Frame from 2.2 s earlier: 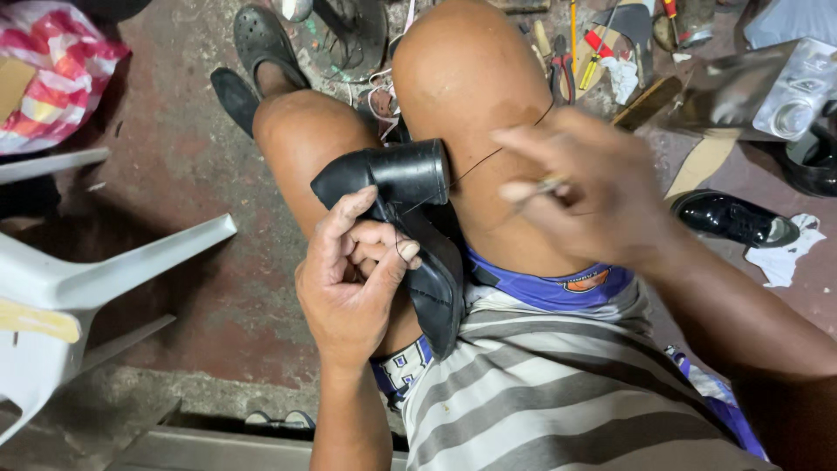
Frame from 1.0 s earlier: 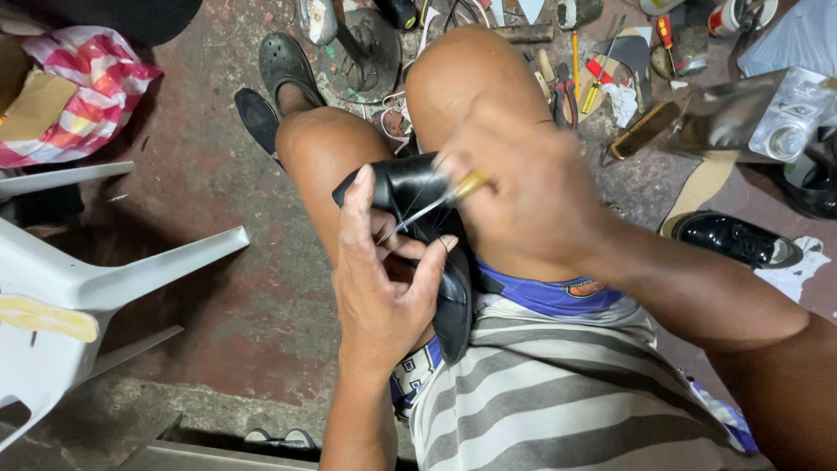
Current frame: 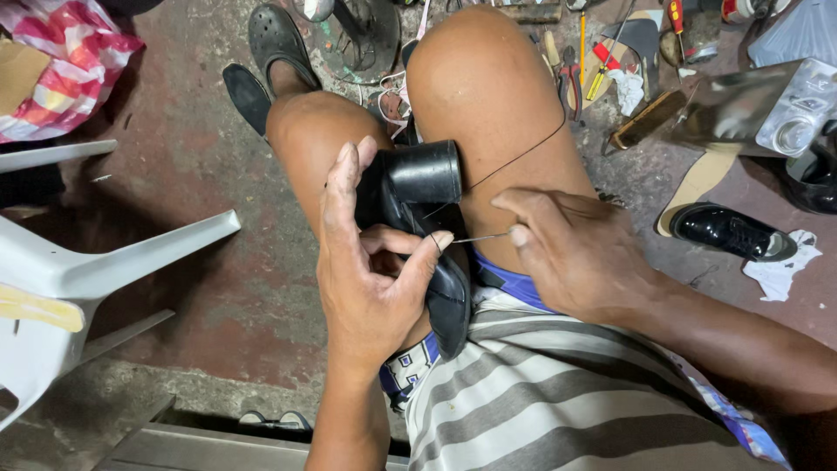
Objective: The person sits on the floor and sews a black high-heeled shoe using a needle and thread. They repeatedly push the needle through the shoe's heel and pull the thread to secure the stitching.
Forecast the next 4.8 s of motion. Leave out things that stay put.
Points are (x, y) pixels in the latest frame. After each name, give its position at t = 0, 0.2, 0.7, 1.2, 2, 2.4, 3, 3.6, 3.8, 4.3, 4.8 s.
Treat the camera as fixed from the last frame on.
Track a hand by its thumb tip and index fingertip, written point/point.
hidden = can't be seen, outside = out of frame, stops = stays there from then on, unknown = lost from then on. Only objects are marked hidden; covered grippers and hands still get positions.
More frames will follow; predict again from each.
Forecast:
black high-heeled shoe: (413, 225) (408, 222) (404, 242) (408, 239) (385, 236) (390, 232) (396, 227) stops
wooden-handled sewing awl: (504, 235) (468, 232) (466, 232) (472, 234) (427, 228) (518, 223) (478, 204) (540, 191) (558, 173) (564, 151) (543, 155)
black thread: (504, 166) (504, 166) (505, 164) (503, 157) (481, 148) (466, 183) (446, 211) (475, 204) (482, 197) (458, 197) (448, 203)
left hand: (439, 239)/(343, 151) (420, 237)/(338, 154) (358, 249)/(320, 217) (394, 243)/(374, 215) (314, 242)/(285, 228) (368, 227)/(347, 212) (326, 226)/(331, 238) (375, 229)/(362, 227) (371, 218)/(346, 246) (339, 245)/(327, 257) (375, 223)/(362, 209)
right hand: (519, 233)/(507, 198) (485, 227)/(474, 192) (455, 254)/(449, 181) (423, 270)/(441, 164) (399, 278)/(412, 157) (490, 266)/(488, 159) (457, 210)/(461, 201) (501, 206)/(511, 209) (531, 185)/(525, 196) (545, 162)/(545, 188) (537, 160)/(536, 187)

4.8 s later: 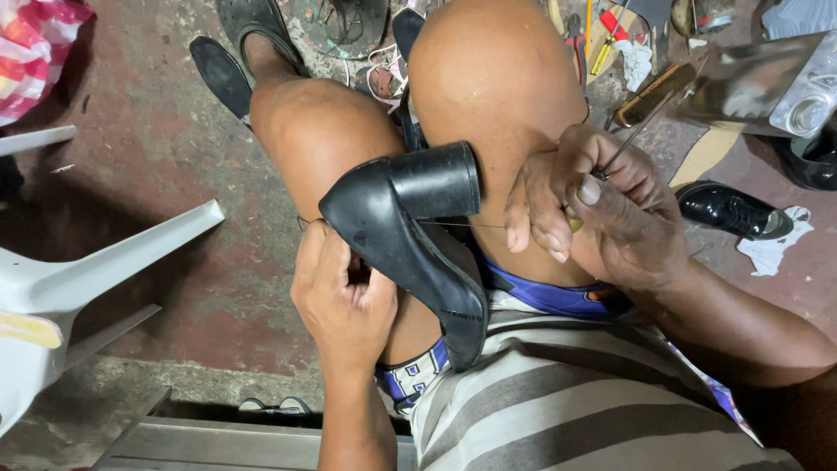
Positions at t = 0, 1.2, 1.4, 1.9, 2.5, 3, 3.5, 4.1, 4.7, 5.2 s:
black high-heeled shoe: (409, 249) (409, 251) (422, 263) (460, 307) (354, 242) (350, 197) (344, 206) (336, 208) (333, 221) (335, 229)
wooden-handled sewing awl: (599, 175) (575, 143) (589, 187) (650, 211) (464, 135) (426, 97) (414, 109) (401, 111) (392, 125) (395, 127)
black thread: (473, 226) (491, 205) (483, 230) (767, 173) (679, 169) (647, 106) hidden hidden hidden hidden
left hand: (382, 243)/(368, 229) (361, 227)/(360, 251) (415, 276)/(400, 262) (461, 342)/(442, 327) (393, 271)/(326, 175) (373, 219)/(314, 147) (333, 182)/(314, 175) (307, 183)/(303, 187) (310, 194)/(304, 198) (308, 204)/(303, 198)
right hand: (596, 186)/(585, 211) (544, 148)/(559, 176) (557, 193)/(551, 219) (524, 268)/(612, 232) (399, 184)/(468, 162) (384, 137)/(425, 116) (379, 154)/(417, 127) (368, 159)/(404, 129) (362, 172)/(395, 138) (362, 174)/(399, 138)

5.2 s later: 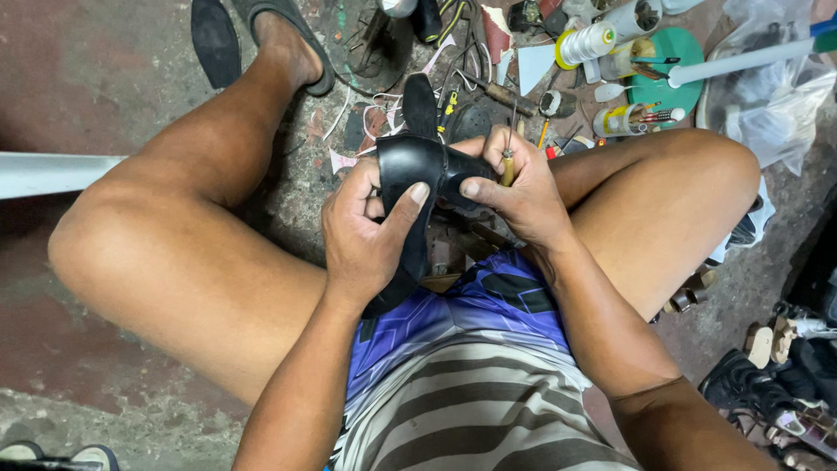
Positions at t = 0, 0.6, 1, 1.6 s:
black high-heeled shoe: (413, 220) (496, 241) (502, 265) (419, 279)
wooden-handled sewing awl: (507, 156) (555, 107) (531, 122) (527, 205)
black thread: hidden (500, 149) (480, 186) hidden
left hand: (421, 186)/(408, 180) (288, 168)/(308, 176) (382, 207)/(379, 180) (409, 229)/(417, 205)
right hand: (462, 181)/(498, 166) (537, 121)/(517, 126) (521, 140)/(476, 144) (479, 217)/(512, 216)

